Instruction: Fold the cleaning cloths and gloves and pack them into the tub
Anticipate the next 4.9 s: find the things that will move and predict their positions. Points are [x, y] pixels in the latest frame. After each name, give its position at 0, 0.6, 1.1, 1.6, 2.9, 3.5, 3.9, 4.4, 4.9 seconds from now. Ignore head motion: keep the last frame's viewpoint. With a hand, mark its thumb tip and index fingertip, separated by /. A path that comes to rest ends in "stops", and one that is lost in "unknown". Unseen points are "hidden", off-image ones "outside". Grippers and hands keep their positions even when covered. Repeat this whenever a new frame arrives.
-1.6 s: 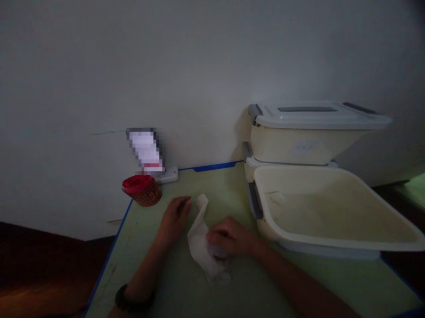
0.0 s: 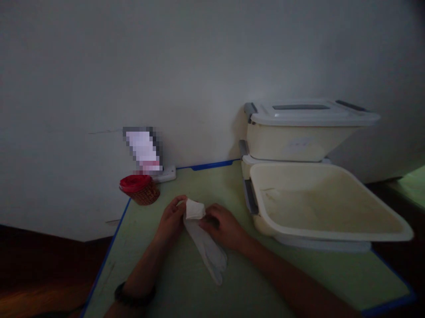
white disposable glove: [205, 240] [205, 238] [212, 239] [201, 222] [202, 228] [196, 234] [187, 178] [200, 198] [198, 232]
left hand: [190, 202]/[187, 199] [186, 201]/[181, 199] [202, 209]/[201, 212] [183, 201]/[180, 198] [197, 210]/[194, 198] [185, 214]/[188, 197] [176, 202]/[164, 193] [179, 185]/[150, 140] [171, 187]/[164, 174]
right hand: [203, 223]/[203, 220] [202, 231]/[204, 220] [201, 229]/[205, 222] [217, 205]/[217, 203] [209, 208]/[210, 204] [205, 210]/[208, 184] [207, 177]/[206, 183] [196, 201]/[204, 169] [217, 179]/[218, 155]

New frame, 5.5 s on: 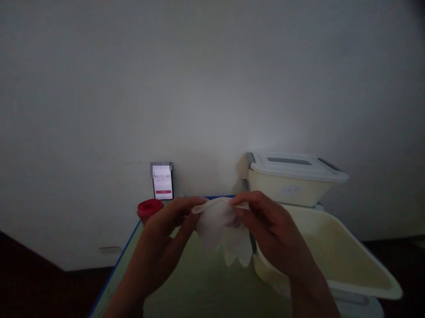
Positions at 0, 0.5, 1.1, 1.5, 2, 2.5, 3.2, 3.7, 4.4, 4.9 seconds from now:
white disposable glove: [222, 230] [213, 246] [223, 258] [238, 292] [229, 282] [221, 284] [222, 284] [216, 303] [218, 259] [214, 286]
left hand: [197, 218]/[206, 206] [191, 217]/[198, 219] [192, 231]/[205, 231] [195, 281]/[195, 278] [202, 258]/[197, 263] [198, 291]/[200, 293] [213, 283]/[209, 297] unknown
right hand: [239, 212]/[231, 207] [233, 228]/[243, 238] [240, 242]/[242, 242] [273, 266]/[262, 270] [263, 267]/[255, 272] [246, 276]/[255, 281] [237, 253]/[242, 265] [256, 280]/[264, 296] [231, 212]/[241, 232] [237, 207]/[247, 234]

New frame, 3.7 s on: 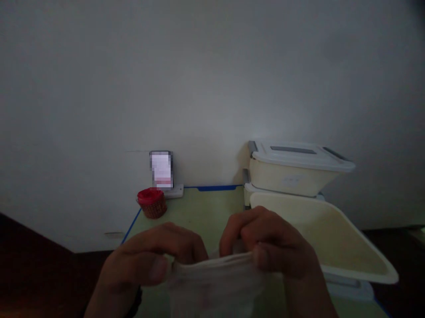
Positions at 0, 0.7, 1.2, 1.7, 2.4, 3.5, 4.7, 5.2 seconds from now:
white disposable glove: [214, 288] [217, 246] [212, 272] [214, 243] [214, 266] [202, 251] [194, 261] [196, 249]
right hand: [256, 267]/[263, 282] [231, 199]/[240, 220] [238, 194]/[247, 222] [232, 223]/[227, 228] [244, 253]/[241, 244] [216, 222]/[221, 215] [203, 224]/[207, 209] [209, 208]/[214, 199]

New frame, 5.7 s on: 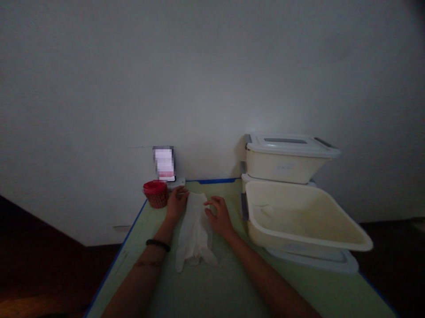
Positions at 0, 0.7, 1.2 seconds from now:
left hand: [189, 190]/[188, 185] [197, 263]/[200, 251] [196, 237]/[199, 236]
right hand: [207, 208]/[205, 204] [217, 249]/[204, 249] [217, 245]/[216, 243]

